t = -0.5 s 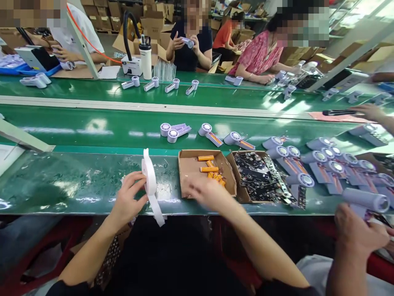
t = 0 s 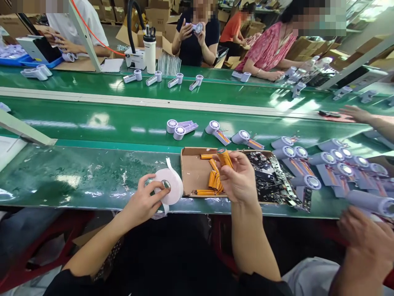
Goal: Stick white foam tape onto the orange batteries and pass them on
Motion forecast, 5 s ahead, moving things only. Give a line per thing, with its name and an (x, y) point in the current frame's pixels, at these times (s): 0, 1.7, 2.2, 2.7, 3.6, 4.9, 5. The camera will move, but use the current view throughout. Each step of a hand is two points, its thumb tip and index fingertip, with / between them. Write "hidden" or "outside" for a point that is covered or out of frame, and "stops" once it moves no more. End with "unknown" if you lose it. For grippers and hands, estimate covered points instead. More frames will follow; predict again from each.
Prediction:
white foam tape roll: (167, 186) (147, 189) (147, 189) (147, 189) (147, 189) (146, 188) (144, 189)
orange battery: (225, 160) (230, 170) hidden hidden (191, 130) (202, 136) (204, 136)
lavender handheld fan housing: (177, 125) (195, 123) (137, 148) (166, 137) (183, 133) (192, 132) (198, 135)
lavender handheld fan housing: (183, 131) (196, 130) (145, 154) (96, 176) stops
left hand: (158, 194)/(168, 191) (191, 144)/(191, 129) (144, 168)/(143, 152) (157, 152)/(162, 140) (183, 133)/(182, 135) (153, 178)/(157, 170) (139, 194)/(146, 184)
right hand: (219, 168)/(227, 157) (226, 173)/(236, 165) unknown

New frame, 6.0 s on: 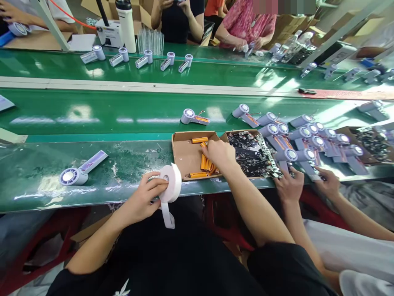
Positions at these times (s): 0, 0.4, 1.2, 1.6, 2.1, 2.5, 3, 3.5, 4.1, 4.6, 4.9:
white foam tape roll: (169, 183) (163, 186) (164, 184) (165, 198) (144, 184) (141, 185) stops
orange battery: (205, 148) (204, 156) (187, 181) (204, 171) (221, 159) (235, 160) (190, 135) (152, 127) (156, 130) (159, 132) (161, 127)
lavender handheld fan housing: (81, 171) (81, 171) (81, 171) (81, 171) (81, 171) (106, 155) (142, 129) (149, 134) (149, 133) (155, 133) (154, 128)
left hand: (159, 193)/(169, 190) (153, 197)/(164, 191) (157, 193)/(172, 191) (170, 208)/(174, 206) (142, 200)/(146, 190) (109, 158)/(110, 154) (143, 129)/(143, 131) (148, 123)/(149, 126) (151, 120)/(153, 124) (154, 120)/(156, 124) (155, 118)/(157, 122)
right hand: (204, 148)/(210, 148) (199, 161)/(202, 149) (184, 190)/(177, 176) (197, 178)/(200, 165) (225, 160)/(235, 147) (233, 160)/(244, 156) (189, 143)/(192, 132) (152, 130)/(149, 126) (153, 138)/(151, 132) (158, 132)/(156, 132) (157, 138)/(156, 133)

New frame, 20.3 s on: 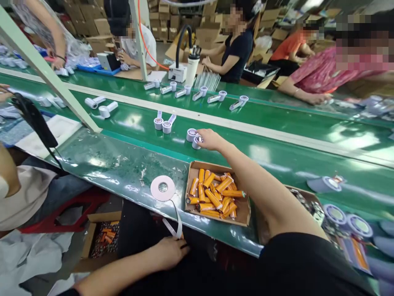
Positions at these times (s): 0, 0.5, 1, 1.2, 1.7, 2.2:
orange battery: hidden hidden hidden (147, 245) (89, 256) hidden
pair of lavender fan housings: (196, 137) (204, 139) (169, 142) (129, 157) (121, 163) (121, 163)
pair of lavender fan housings: (164, 123) (164, 123) (164, 123) (164, 123) (161, 127) (146, 148)
right hand: (197, 144)/(192, 133) (188, 146)/(190, 131) (156, 150)/(153, 142) (114, 174)/(106, 166) (151, 130)/(152, 120) (141, 156)/(138, 151)

